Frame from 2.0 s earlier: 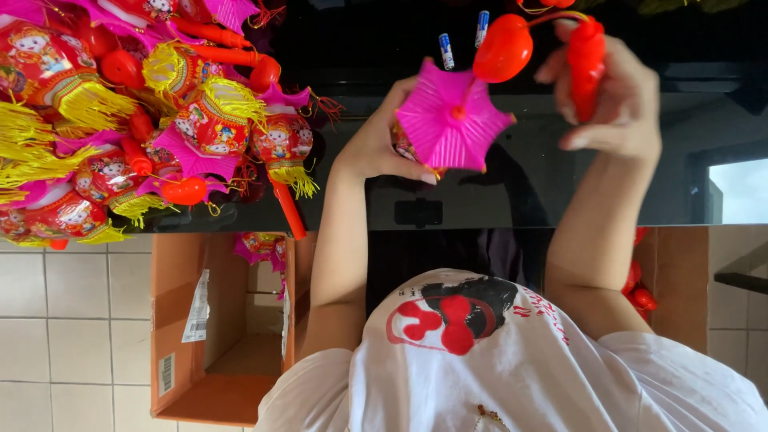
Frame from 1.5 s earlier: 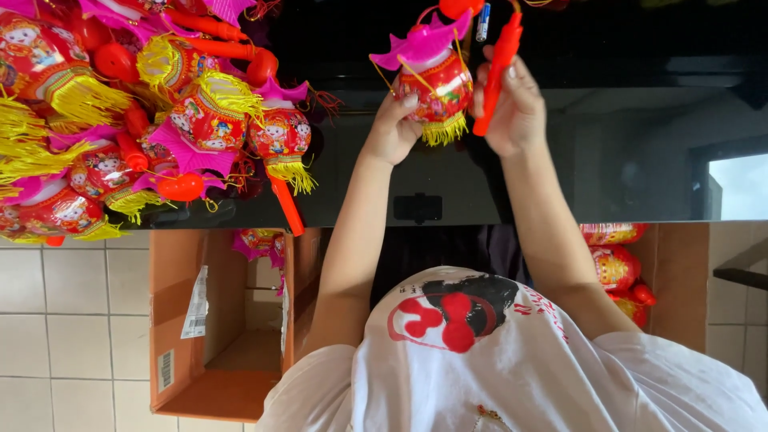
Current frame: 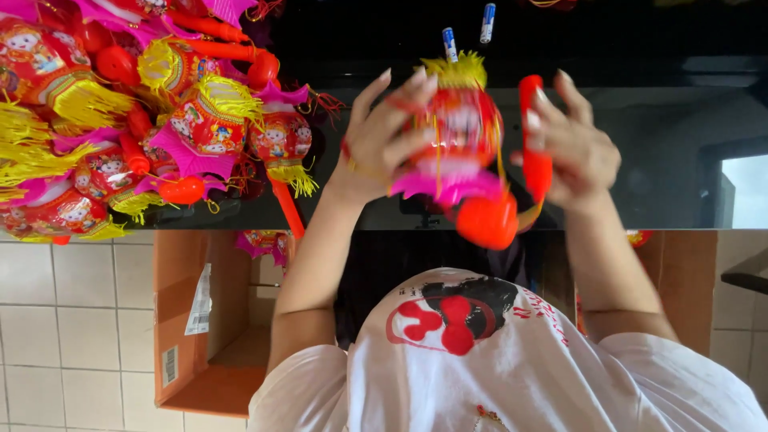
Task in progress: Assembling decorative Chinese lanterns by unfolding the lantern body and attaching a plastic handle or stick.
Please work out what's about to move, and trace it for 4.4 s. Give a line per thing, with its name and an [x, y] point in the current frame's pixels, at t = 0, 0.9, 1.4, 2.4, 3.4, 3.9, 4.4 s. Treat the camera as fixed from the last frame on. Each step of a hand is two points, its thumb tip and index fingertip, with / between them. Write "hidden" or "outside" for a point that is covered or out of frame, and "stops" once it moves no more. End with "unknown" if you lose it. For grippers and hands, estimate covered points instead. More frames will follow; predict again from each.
red lantern with pink roof and yellow tassel: [454, 132] [391, 104] [352, 108] stops
red plastic lantern handle: [535, 138] [495, 105] [497, 118] [484, 74] [476, 76] stops
left hand: [456, 176]/[435, 126] [422, 108]/[348, 77] [504, 68]/[495, 57] [446, 52]/[455, 39] [433, 53]/[443, 42] stops
right hand: [518, 159]/[530, 142] [506, 85]/[478, 79] [499, 103]/[483, 107] [490, 89]/[503, 75] [498, 101]/[506, 69] [503, 90]/[491, 79] [497, 94]/[491, 79]

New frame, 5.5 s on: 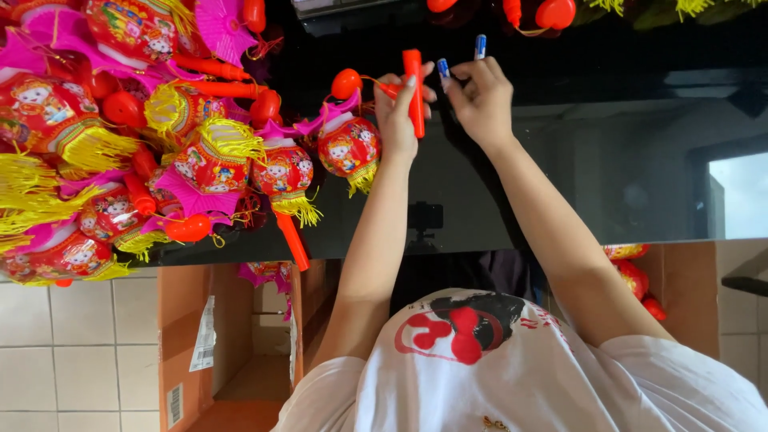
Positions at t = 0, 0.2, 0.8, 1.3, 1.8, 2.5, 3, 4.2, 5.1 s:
red plastic lantern handle: [414, 94] [420, 93] [452, 90] [454, 95] [463, 103] [455, 96] [453, 96] [470, 110] [469, 110]
blue and white battery: [444, 72] [443, 75] [487, 45] [499, 46] [491, 79] hidden hidden hidden hidden
left hand: [412, 78]/[399, 85] [408, 69]/[409, 83] [444, 74]/[437, 90] [449, 78]/[437, 93] [464, 88]/[443, 98] [452, 77]/[438, 93] [450, 76]/[438, 91] [438, 78]/[439, 69] [455, 89]/[452, 68]
right hand: [447, 77]/[454, 76] [437, 82]/[449, 72] [490, 47]/[498, 31] [504, 42]/[510, 23] [477, 89]/[473, 54] [489, 69]/[470, 43] [484, 58]/[492, 36] [464, 122]/[471, 92] [464, 120]/[475, 93]

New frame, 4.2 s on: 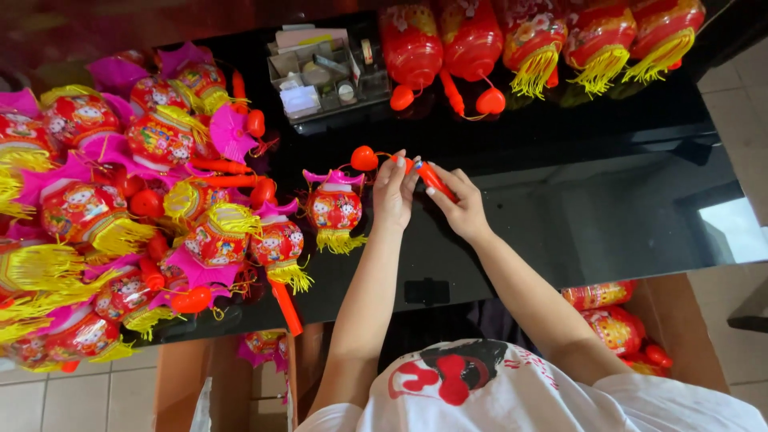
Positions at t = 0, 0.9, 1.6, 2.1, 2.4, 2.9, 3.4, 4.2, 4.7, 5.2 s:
red plastic lantern handle: [432, 180] [430, 179] [424, 180] [430, 185] [425, 182] [424, 186] [417, 177] [424, 181] stops
left hand: [402, 158]/[403, 151] [415, 165]/[412, 150] [416, 171]/[412, 152] [416, 171]/[413, 150] [418, 173]/[411, 156] [415, 172]/[410, 154] [411, 164]/[402, 162] [410, 172]/[410, 150] [419, 176]/[412, 156] [422, 176]/[416, 156]
right hand: [428, 190]/[430, 166] [428, 188]/[432, 167] [427, 192]/[424, 176] [437, 183]/[433, 177] [418, 191]/[424, 175] [429, 189]/[415, 179] [425, 184]/[419, 172] [420, 189]/[429, 175] [420, 195]/[428, 180] [430, 190]/[423, 185]

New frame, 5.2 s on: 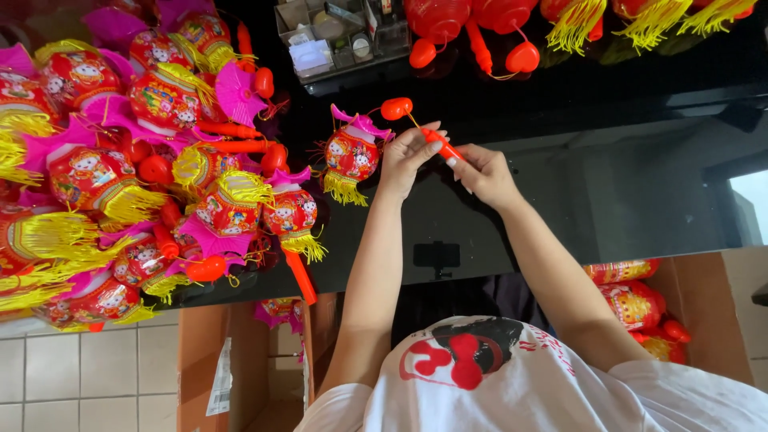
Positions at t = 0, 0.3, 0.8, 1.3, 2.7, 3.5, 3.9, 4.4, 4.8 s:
right hand: [452, 159]/[446, 154] [446, 163]/[455, 148] [457, 156]/[442, 157] [443, 162]/[453, 146] [451, 157]/[457, 147] [449, 153]/[447, 144] [455, 151]/[452, 141] [448, 164]/[457, 141] [458, 150]/[446, 140]

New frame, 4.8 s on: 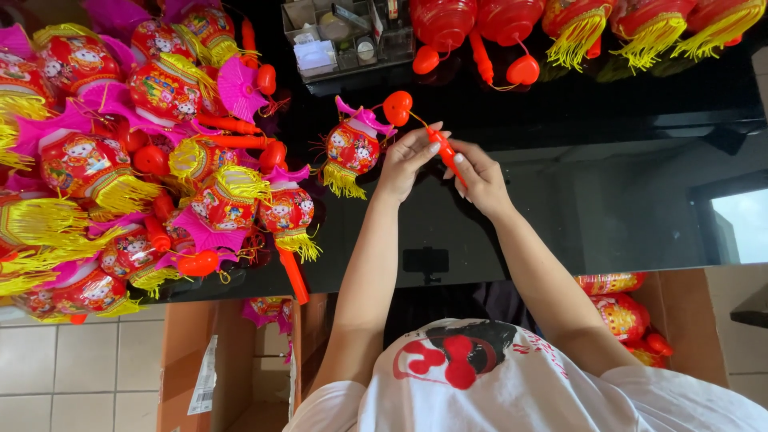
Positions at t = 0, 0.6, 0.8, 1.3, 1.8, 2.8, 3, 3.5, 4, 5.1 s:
red lantern with pink roof and yellow tassel: [353, 146] [353, 146] [353, 146] [353, 146] [353, 146] [385, 172] [450, 238] [441, 204] [404, 156] [401, 154]
red plastic lantern handle: [449, 158] [445, 158] [450, 170] [448, 168] [456, 180] [477, 181] [491, 176] [515, 126] [463, 147] [455, 157]
left hand: [442, 146]/[441, 123] [438, 146]/[440, 127] [437, 148]/[442, 128] [437, 147]/[444, 128] [443, 166]/[452, 145] [393, 231]/[346, 129] [391, 262]/[385, 141] [430, 236]/[437, 171] [396, 162]/[396, 135] [392, 168]/[392, 132]
right hand: [458, 155]/[446, 145] [445, 168]/[446, 156] [456, 159]/[437, 160] [446, 169]/[443, 148] [464, 161]/[459, 205] [464, 186]/[463, 171] [476, 199]/[476, 159] [512, 136]/[513, 106] [470, 129]/[444, 133] [459, 144]/[438, 147]

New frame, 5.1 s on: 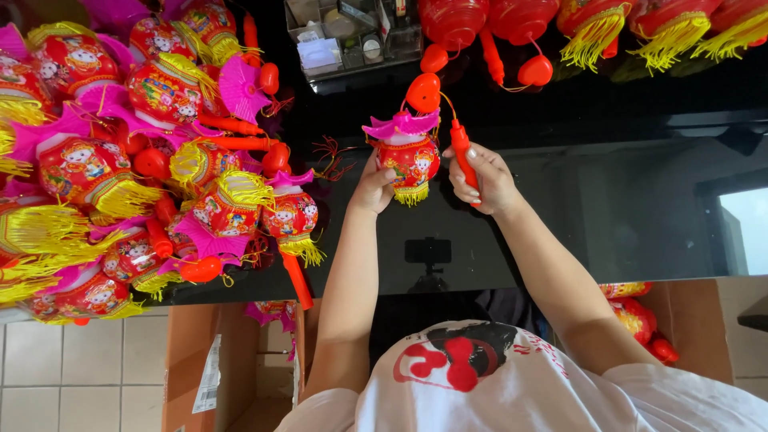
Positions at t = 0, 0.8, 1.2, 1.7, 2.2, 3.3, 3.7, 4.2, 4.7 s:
red lantern with pink roof and yellow tassel: [408, 157] [409, 158] [408, 157] [410, 154] [444, 228] [423, 202] [421, 200] [433, 237] [435, 235]
red plastic lantern handle: [464, 163] [463, 164] [464, 164] [458, 160] [498, 208] [482, 211] [479, 205] [498, 225] [490, 243]
left hand: [398, 172]/[399, 134] [397, 174]/[399, 137] [398, 174]/[400, 137] [416, 178]/[403, 131] [424, 238]/[427, 200] [390, 192]/[416, 196] [389, 182]/[421, 191] [419, 284]/[425, 220] [437, 262]/[424, 222]
right hand: [468, 149]/[447, 153] [468, 153]/[448, 162] [466, 154]/[445, 151] [460, 151]/[450, 145] [500, 259]/[485, 252] [491, 192]/[464, 189] [485, 184]/[460, 183] [493, 244]/[491, 215] [483, 262]/[478, 241]

